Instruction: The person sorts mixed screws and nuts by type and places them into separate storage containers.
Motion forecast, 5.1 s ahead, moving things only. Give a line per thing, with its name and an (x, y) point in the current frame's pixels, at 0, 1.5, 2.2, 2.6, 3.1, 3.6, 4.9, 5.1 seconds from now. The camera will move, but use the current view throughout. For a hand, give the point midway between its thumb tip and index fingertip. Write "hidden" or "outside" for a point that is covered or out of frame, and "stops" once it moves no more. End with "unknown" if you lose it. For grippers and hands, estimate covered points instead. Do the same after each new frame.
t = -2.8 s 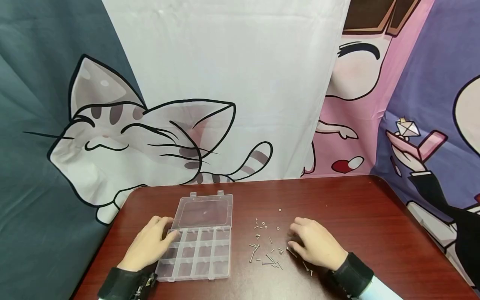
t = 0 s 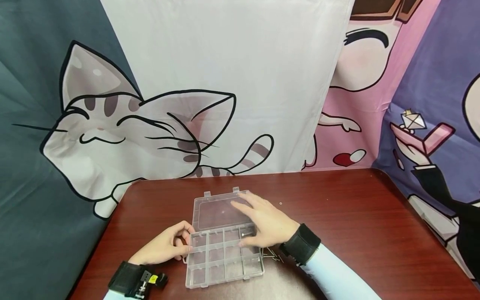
long thick silver screw: hidden hidden (301, 250) (293, 246) (260, 234) (243, 224) hidden hidden
right hand: (230, 223) (292, 251) (298, 254) (292, 248) (260, 234) (240, 225) (261, 229) (263, 240)

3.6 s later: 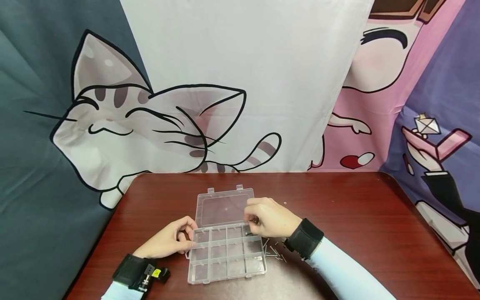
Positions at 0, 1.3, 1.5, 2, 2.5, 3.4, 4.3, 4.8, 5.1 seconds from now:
long thick silver screw: hidden hidden hidden (269, 249) (269, 250) (259, 234) (248, 233) hidden hidden
left hand: (190, 237) (188, 232) (187, 234) (187, 239) (185, 244) stops
right hand: (245, 223) (265, 228) (268, 239) (267, 249) (269, 249) (257, 234) (239, 235) (241, 232) (252, 223)

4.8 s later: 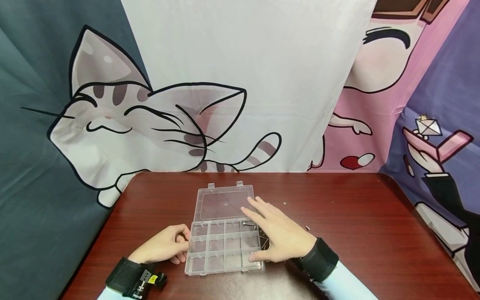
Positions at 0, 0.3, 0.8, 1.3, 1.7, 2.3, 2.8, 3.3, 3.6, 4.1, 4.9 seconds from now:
long thin silver screw: hidden hidden (264, 244) (265, 244) (266, 240) (262, 222) (252, 230) (247, 244) stops
right hand: (240, 233) (252, 223) (263, 236) (263, 243) (266, 239) (258, 224) (248, 231) (237, 237) (238, 238) (242, 234) (261, 253)

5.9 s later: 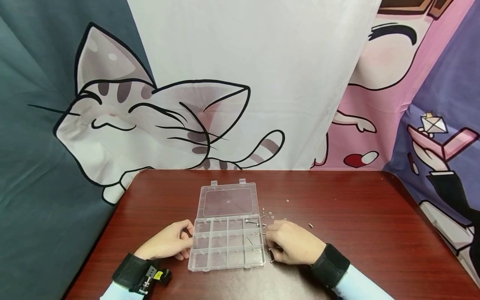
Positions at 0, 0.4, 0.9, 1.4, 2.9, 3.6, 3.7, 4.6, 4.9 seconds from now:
long thin silver screw: (269, 248) (264, 232) (251, 229) hidden (252, 243) stops
long thin silver screw: (276, 259) (276, 259) (276, 259) (276, 259) (276, 259) (271, 258) (271, 258) (267, 244) (259, 233)
right hand: (269, 249) (260, 232) (245, 229) (237, 228) (269, 258) (267, 261) (267, 261) (261, 245) (253, 235)

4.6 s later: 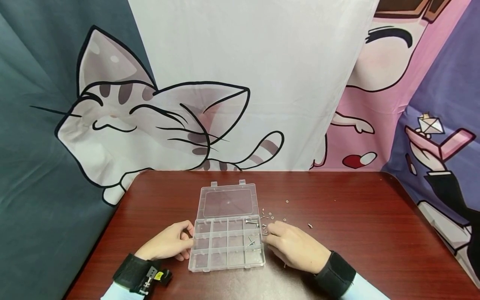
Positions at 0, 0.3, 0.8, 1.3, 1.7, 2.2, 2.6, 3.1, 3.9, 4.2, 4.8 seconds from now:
long thin silver screw: (266, 244) (259, 233) (249, 229) (251, 235) (252, 239) (252, 239) (252, 239) (252, 239) hidden hidden hidden
short silver screw: hidden hidden hidden hidden hidden hidden hidden (319, 254) (292, 250) (269, 246) (253, 248)
right hand: (261, 245) (253, 235) (242, 229) (237, 237) (260, 233) (295, 237) (312, 251) (315, 257) (290, 252) (268, 247) (248, 248)

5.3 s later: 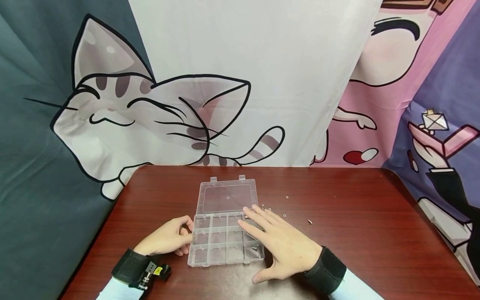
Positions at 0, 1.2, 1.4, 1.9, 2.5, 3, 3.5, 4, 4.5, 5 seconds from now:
short silver screw: (310, 222) hidden hidden (309, 221) (309, 220) (305, 221) (285, 232) (263, 247) (257, 252) (248, 255)
right hand: (242, 250) (298, 217) (301, 220) (302, 220) (304, 221) (303, 223) (283, 231) (260, 250) (255, 256) (249, 256)

